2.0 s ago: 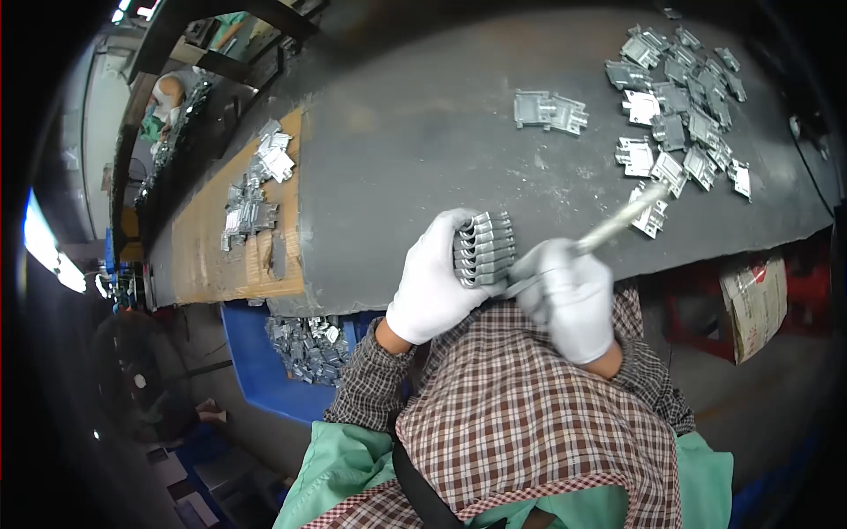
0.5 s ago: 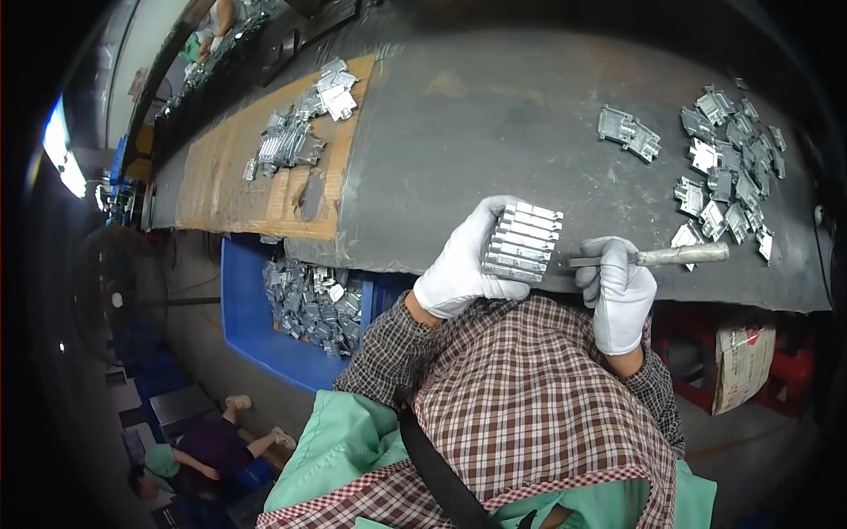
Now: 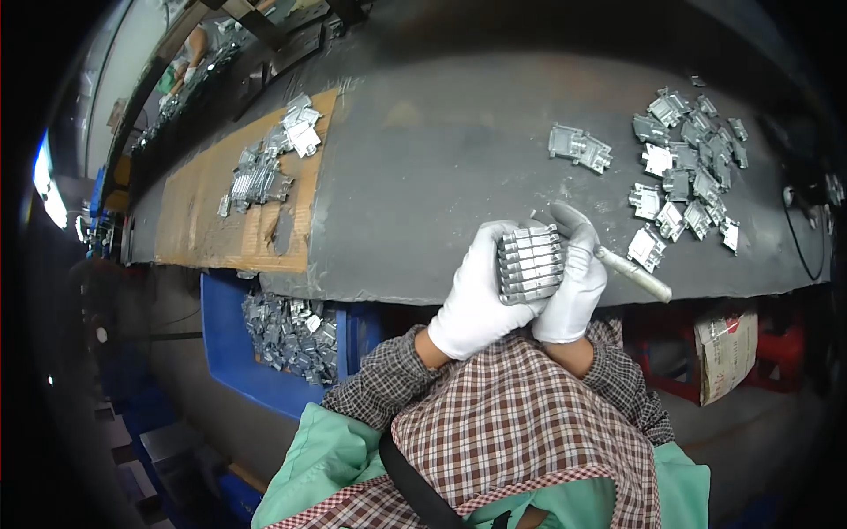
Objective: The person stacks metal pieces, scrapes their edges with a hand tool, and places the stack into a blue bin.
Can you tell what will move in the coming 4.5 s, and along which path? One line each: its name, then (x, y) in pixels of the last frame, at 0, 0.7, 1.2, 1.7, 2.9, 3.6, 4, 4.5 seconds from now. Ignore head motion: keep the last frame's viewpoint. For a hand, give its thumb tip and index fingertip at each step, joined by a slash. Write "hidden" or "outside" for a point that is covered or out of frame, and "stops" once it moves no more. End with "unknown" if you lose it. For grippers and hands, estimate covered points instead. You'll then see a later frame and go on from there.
stack of silver metal pieces: (529, 264) (494, 256) (504, 268) (511, 260) (519, 265) stops
hand scraper with pale handle: (606, 258) (550, 257) (576, 235) (586, 230) (603, 199) (604, 212) (610, 227) (610, 225)
left hand: (543, 298)/(515, 233) (510, 269)/(489, 224) (511, 284)/(486, 237) (520, 287)/(502, 210) (521, 286)/(513, 235) stops
right hand: (587, 227)/(553, 206) (500, 220)/(505, 198) (539, 207)/(510, 199) (564, 201)/(532, 191) (560, 196)/(544, 219) (563, 207)/(545, 232) (572, 219)/(549, 239) (570, 218)/(549, 239)

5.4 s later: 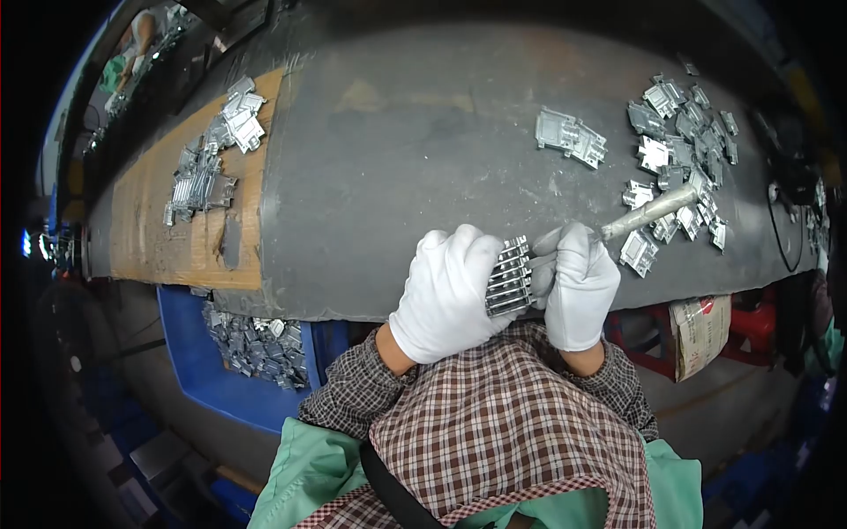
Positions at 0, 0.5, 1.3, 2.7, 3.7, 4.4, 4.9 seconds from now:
hand scraper with pale handle: (610, 231) (610, 223) (595, 199) (635, 300) (622, 289) (603, 249) (616, 270)
right hand: (570, 223)/(540, 250) (578, 209)/(544, 234) (576, 193)/(546, 233) (599, 278)/(569, 266) (586, 267)/(547, 281) (565, 245)/(537, 274) (586, 257)/(547, 274)

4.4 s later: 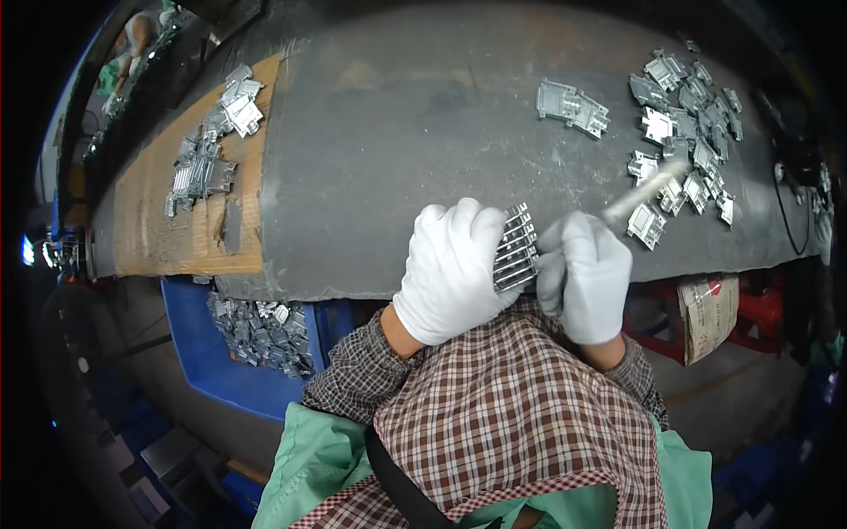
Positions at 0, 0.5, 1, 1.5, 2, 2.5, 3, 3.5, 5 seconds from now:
stack of silver metal pieces: (513, 250) (511, 247) (486, 248) (466, 238) (479, 251) (483, 224) (502, 220) (510, 221) (511, 243)
hand scraper with pale handle: (610, 216) (625, 237) (597, 277) (572, 280) (609, 258) (542, 177) (595, 212) (581, 181) (640, 218)
left hand: (510, 262)/(502, 226) (509, 259)/(493, 206) (485, 294)/(460, 191) (425, 239)/(461, 176) (474, 275)/(492, 224) (498, 247)/(480, 196) (508, 248)/(487, 185) (516, 248)/(503, 177) (520, 269)/(508, 204)
right hand: (571, 213)/(543, 243) (593, 224)/(553, 243) (545, 239)/(531, 210) (537, 236)/(532, 201) (585, 212)/(551, 188) (510, 154)/(474, 150) (577, 175)/(521, 152) (563, 147)/(500, 140) (599, 197)/(564, 212)

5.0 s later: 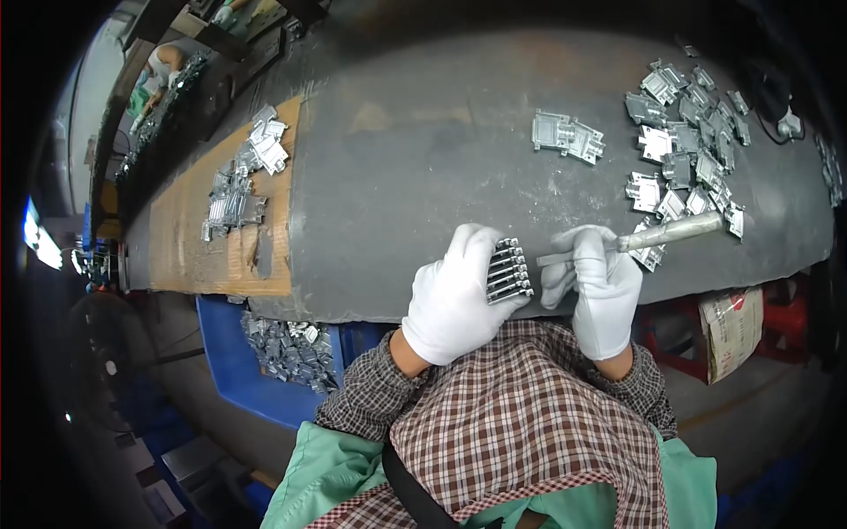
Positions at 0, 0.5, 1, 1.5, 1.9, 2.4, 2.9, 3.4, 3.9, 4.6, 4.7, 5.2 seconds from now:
hand scraper with pale handle: (626, 243) (600, 218) (590, 210) (563, 200) (591, 203) (590, 200) (572, 189) (583, 195) (579, 200) (560, 208) (593, 202) (585, 211)
left hand: (517, 295)/(501, 236) (514, 296)/(498, 238) (519, 293)/(498, 242) (520, 296)/(500, 241) (521, 294)/(500, 239) (522, 292)/(501, 238) (520, 293)/(503, 241) (495, 302)/(508, 241) (492, 303)/(504, 244) (500, 301)/(506, 253) stops
right hand: (582, 226)/(552, 242) (552, 212)/(533, 235) (560, 203)/(534, 231) (550, 198)/(529, 237) (549, 202)/(531, 223) (562, 191)/(538, 222) (552, 192)/(533, 227) (526, 213)/(523, 232) (518, 229)/(524, 233) (547, 211)/(540, 260) (573, 202)/(554, 243) (532, 231)/(526, 252)

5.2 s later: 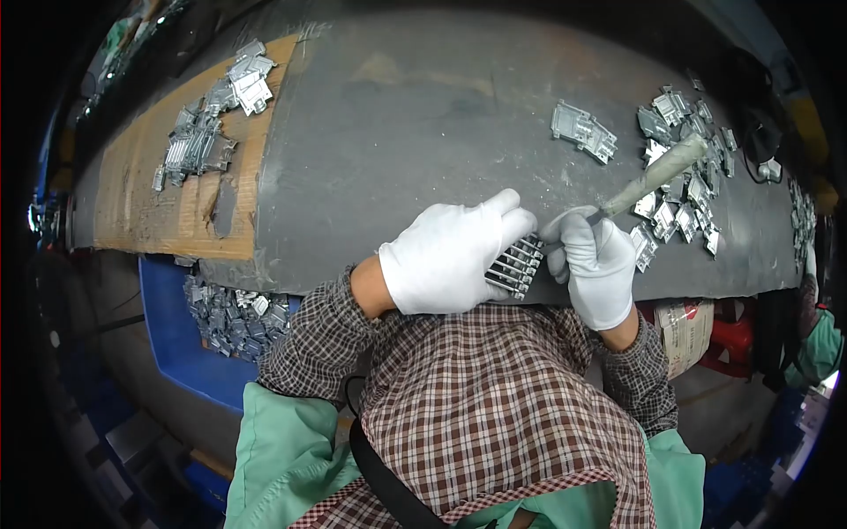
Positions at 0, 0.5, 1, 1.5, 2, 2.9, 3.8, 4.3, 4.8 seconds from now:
hand scraper with pale handle: (614, 206) (631, 228) (624, 245) (592, 219) (609, 212) (646, 239) (637, 272) (627, 267) (615, 247)
right hand: (562, 216)/(545, 236) (599, 222)/(566, 253) (582, 229)/(551, 246) (572, 217)/(539, 245) (566, 214)/(543, 237) (598, 221)/(564, 239) (595, 248)/(567, 257) (579, 248)/(554, 257) (584, 235)/(549, 255)

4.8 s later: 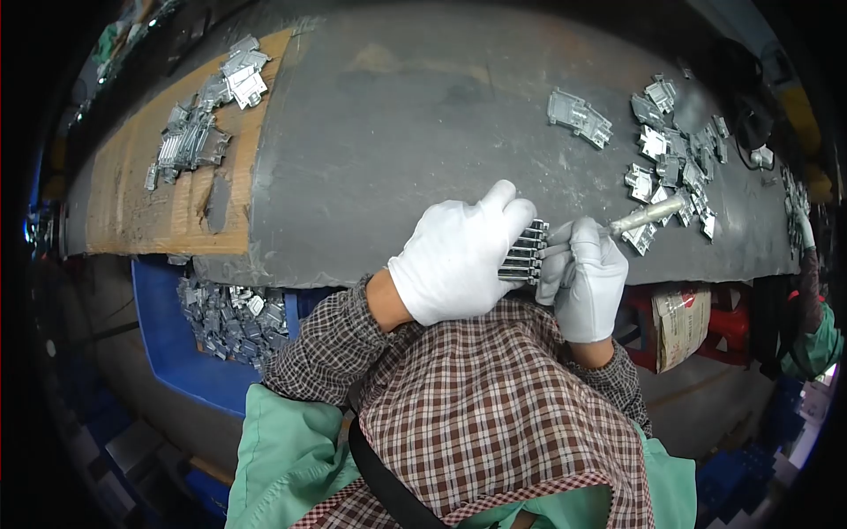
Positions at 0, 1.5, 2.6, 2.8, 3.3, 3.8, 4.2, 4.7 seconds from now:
stack of silver metal pieces: (523, 251) (506, 251) (502, 246) (508, 249) (523, 258) (537, 259) (531, 257) (528, 256)
hand scraper with pale handle: (615, 227) (625, 283) (602, 255) (610, 266) (600, 281) (581, 293) (559, 308) (532, 339)
left hand: (514, 266)/(523, 221) (498, 282)/(518, 225) (494, 282)/(514, 221) (501, 285)/(521, 223) (514, 285)/(543, 228) (530, 285)/(555, 229) (531, 282)/(550, 228) (517, 270)/(515, 222)
right hand: (584, 216)/(550, 238) (615, 234)/(613, 223) (585, 243)/(573, 216) (597, 251)/(589, 230) (583, 263)/(587, 252) (570, 271)/(579, 251) (557, 288)/(561, 264) (528, 326)/(546, 296)

